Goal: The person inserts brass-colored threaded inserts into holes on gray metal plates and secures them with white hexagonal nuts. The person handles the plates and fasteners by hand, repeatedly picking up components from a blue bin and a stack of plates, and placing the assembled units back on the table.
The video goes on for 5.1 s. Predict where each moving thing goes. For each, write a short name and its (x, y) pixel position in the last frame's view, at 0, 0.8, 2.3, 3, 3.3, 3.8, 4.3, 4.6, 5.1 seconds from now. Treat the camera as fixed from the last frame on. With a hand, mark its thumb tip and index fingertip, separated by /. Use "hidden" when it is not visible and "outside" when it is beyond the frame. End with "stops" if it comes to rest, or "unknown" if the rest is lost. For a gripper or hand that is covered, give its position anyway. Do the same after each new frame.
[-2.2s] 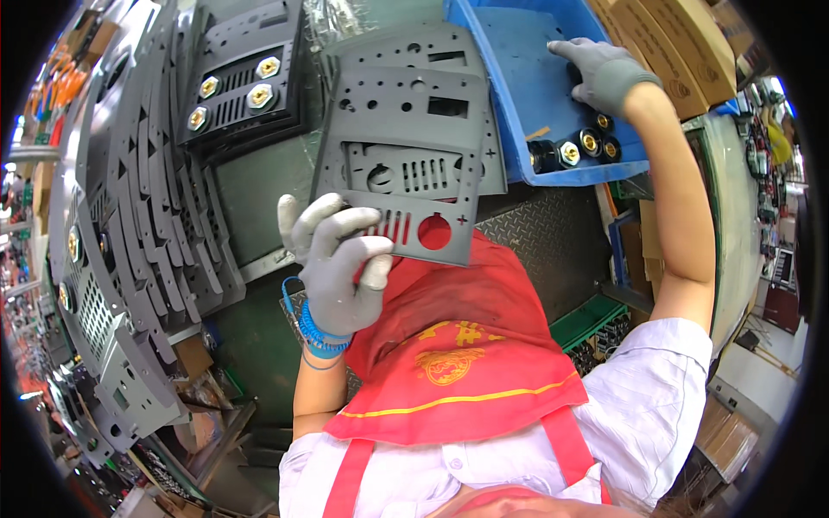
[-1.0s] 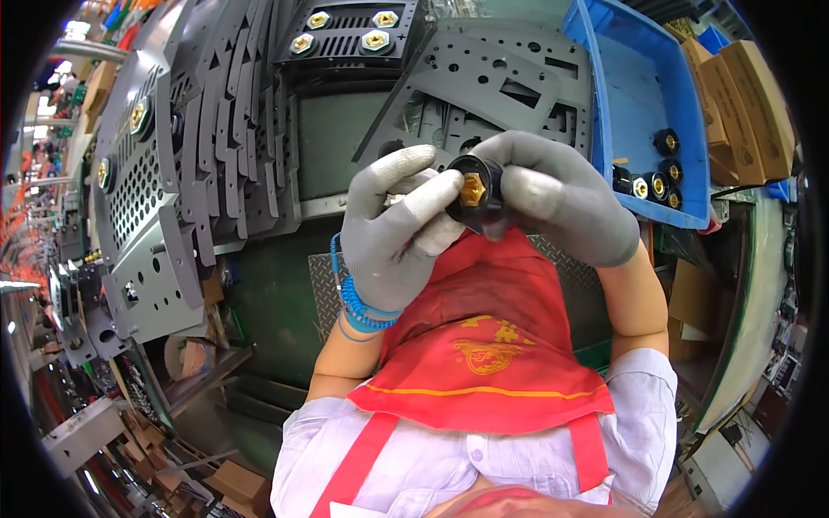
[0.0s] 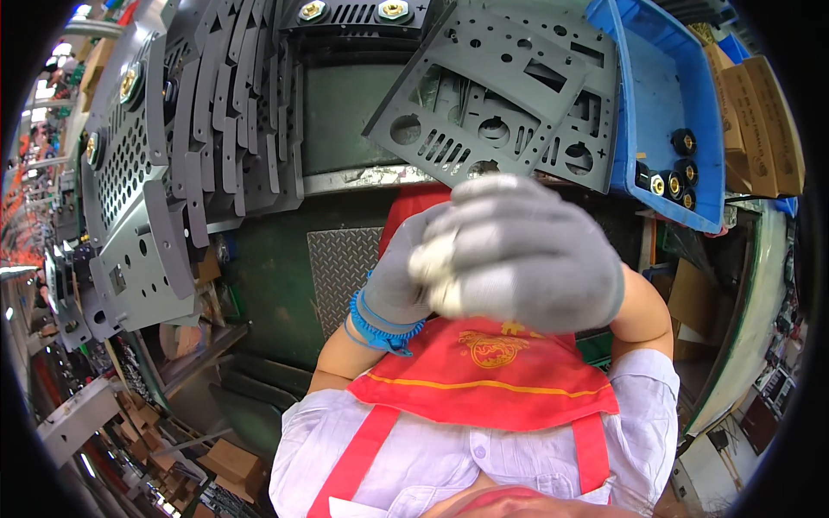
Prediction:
gray perforated metal plate: (474, 101) (474, 101) (472, 122) (494, 109) (497, 113) (501, 111) (503, 111) (501, 109) (510, 100)
black connector with brass insert: (462, 205) (446, 216) (489, 205) (497, 179) (501, 182) (506, 181) (508, 181) (515, 181) (483, 163)
white hex nut with black washer: (480, 200) (457, 217) (503, 126) (499, 176) (505, 179) (508, 179) (513, 177) (515, 180) (484, 163)
left hand: (450, 225)/(480, 208) (416, 219)/(473, 203) (449, 210)/(491, 191) (469, 188)/(500, 168) (476, 197)/(503, 176) (478, 195)/(505, 177) (483, 195)/(508, 176) (475, 199)/(504, 173) (450, 169)/(451, 180)
right hand: (483, 292)/(462, 287) (470, 261)/(471, 225) (513, 149)/(516, 129) (526, 203)/(512, 179) (530, 205)/(522, 181) (531, 209)/(526, 183) (526, 205)/(526, 169) (528, 208)/(563, 186) (695, 123)/(701, 93)

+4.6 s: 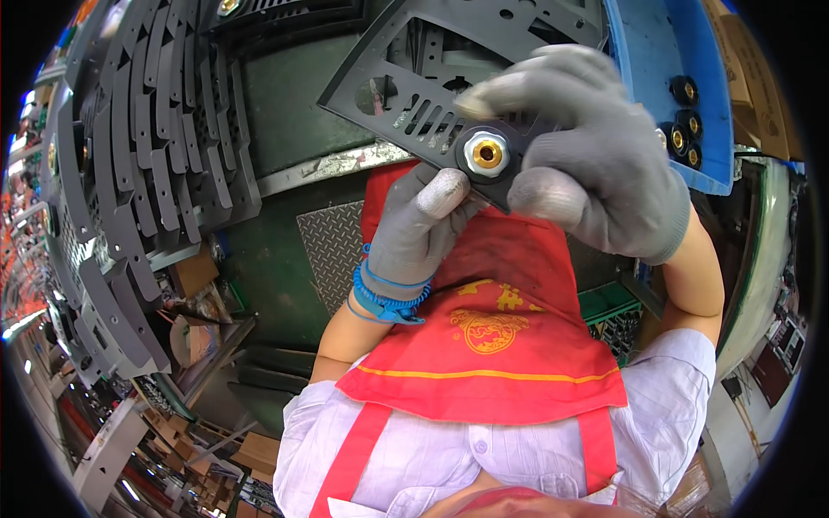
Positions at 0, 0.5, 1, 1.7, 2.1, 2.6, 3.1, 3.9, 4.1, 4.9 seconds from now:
gray perforated metal plate: (460, 69) (472, 56) (458, 56) (413, 50) (413, 50) (413, 50) (413, 50) (464, 98) (464, 99) (450, 98)
black connector with brass insert: (487, 154) (449, 135) (446, 135) (404, 159) (404, 159) (404, 159) (464, 171) (529, 188) (531, 188) (515, 186)
white hex nut with black washer: (487, 153) (449, 135) (446, 135) (404, 162) (404, 162) (404, 162) (463, 173) (529, 188) (530, 188) (515, 188)
black connector with brass insert: (683, 89) (683, 89) (679, 56) (374, 117) (341, 122) (365, 203) (356, 182) (424, 172) (423, 170) (400, 162)
white hex nut with black washer: hidden hidden hidden (388, 95) (352, 108) (368, 213) (357, 180) (470, 132) (471, 134) (463, 127)
left hand: (442, 181)/(477, 142) (410, 148)/(417, 156) (390, 130)/(412, 142) (399, 154)/(366, 114) (341, 166)/(350, 116) (303, 225)/(385, 159) (303, 210)/(370, 153) (392, 200)/(429, 164) (394, 201)/(432, 155) (390, 201)/(403, 149)
right hand: (500, 197)/(546, 159) (697, 70)/(700, 38) (681, 66)/(677, 27) (411, 149)/(377, 72) (376, 146)/(340, 91) (460, 77)/(409, 27) (375, 220)/(360, 182) (492, 159)/(488, 131) (494, 163)/(491, 134) (491, 154)/(487, 127)

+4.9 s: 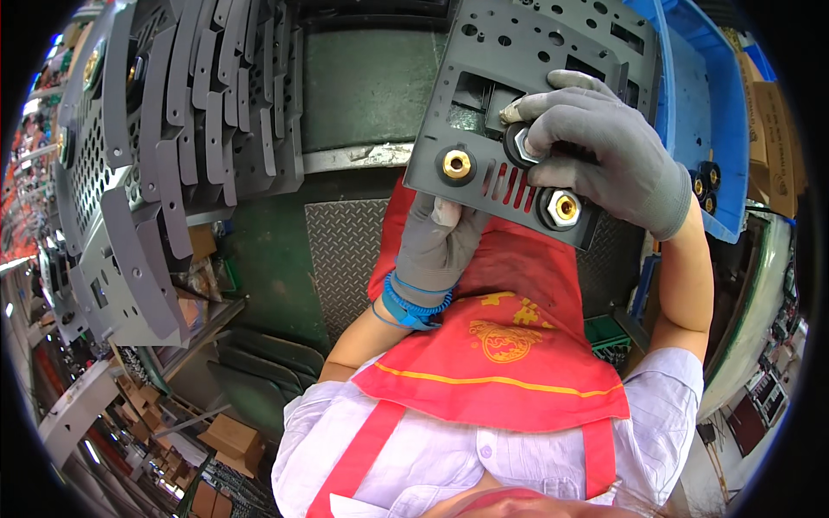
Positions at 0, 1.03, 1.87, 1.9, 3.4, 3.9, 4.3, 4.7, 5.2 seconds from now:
gray perforated metal plate: (521, 114) (526, 106) (532, 98) (532, 97) outside outside outside stops
gray perforated metal plate: (583, 75) (583, 75) (583, 75) (583, 75) (583, 75) (583, 75) (583, 75) (531, 93) (497, 77)
black connector with brass insert: (563, 207) hidden hidden hidden outside outside outside stops
white hex nut with black washer: (563, 208) hidden hidden hidden outside outside outside stops
black connector with brass insert: (456, 164) (456, 139) (462, 139) (463, 139) outside outside outside stops
white hex nut with black washer: (527, 144) (455, 139) (461, 140) (462, 140) outside outside outside stops
black connector with brass insert: (710, 174) (710, 174) (710, 174) (710, 174) (710, 174) (710, 174) (710, 174) (715, 176) (681, 211)
left hand: (445, 201)/(459, 153) (436, 163)/(455, 131) (444, 167)/(468, 133) (445, 167)/(467, 134) (388, 98)/(402, 66) (500, 140)/(508, 108) (561, 166)/(563, 154) (520, 182)/(502, 172) (569, 202)/(593, 186)
right hand: (547, 174)/(551, 148) (497, 166)/(468, 139) (498, 167)/(481, 137) (495, 165)/(481, 135) outside outside outside (715, 176)/(702, 151) (672, 230)/(667, 164)

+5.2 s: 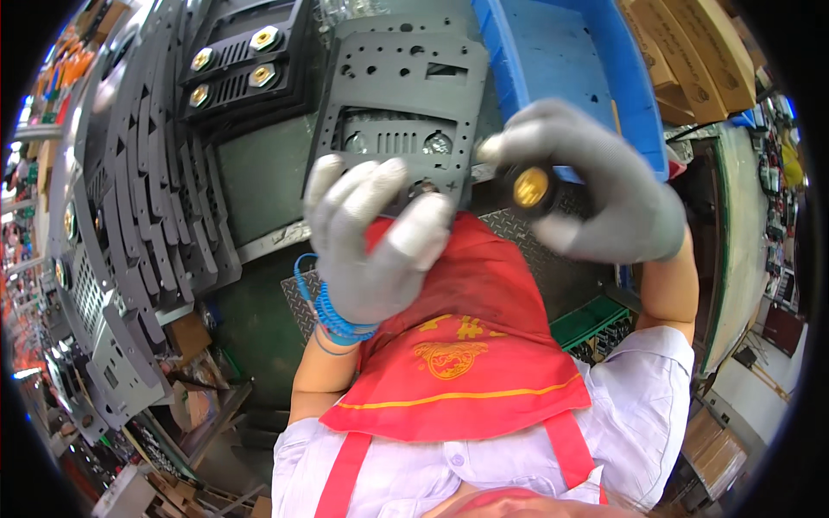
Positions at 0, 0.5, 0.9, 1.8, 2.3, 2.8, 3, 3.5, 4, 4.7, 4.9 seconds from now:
gray perforated metal plate: (399, 127) (399, 127) (399, 127) (399, 127) (375, 160) (363, 147) (364, 137) (364, 139) (369, 136) (371, 121) (373, 117)
black connector with brass insert: (531, 188) (386, 242) (361, 225) (323, 219) (402, 235) (377, 223) (369, 219) (377, 216) (386, 212) (385, 183) (388, 178)
white hex nut with black washer: hidden (405, 234) (390, 223) (353, 194) (387, 165) (371, 221) (363, 220) (373, 217) (379, 213) (385, 183) (388, 178)
left hand: (431, 225)/(435, 205) (407, 283)/(379, 240) (349, 230)/(374, 218) (280, 253)/(329, 211) (366, 252)/(395, 221) (345, 262)/(384, 215) (348, 242)/(382, 205) (360, 239)/(392, 202) (365, 236)/(392, 199) (365, 203)/(382, 206) (371, 203)/(369, 210)
right hand: (555, 205)/(507, 149) (409, 259)/(400, 208) (392, 316)/(366, 322) (356, 221)/(344, 186) (398, 187)/(395, 166) (391, 232)/(383, 210) (396, 235)/(380, 218) (398, 232)/(392, 214) (396, 226)/(384, 202) (572, 114)/(553, 79) (567, 154)/(549, 122)

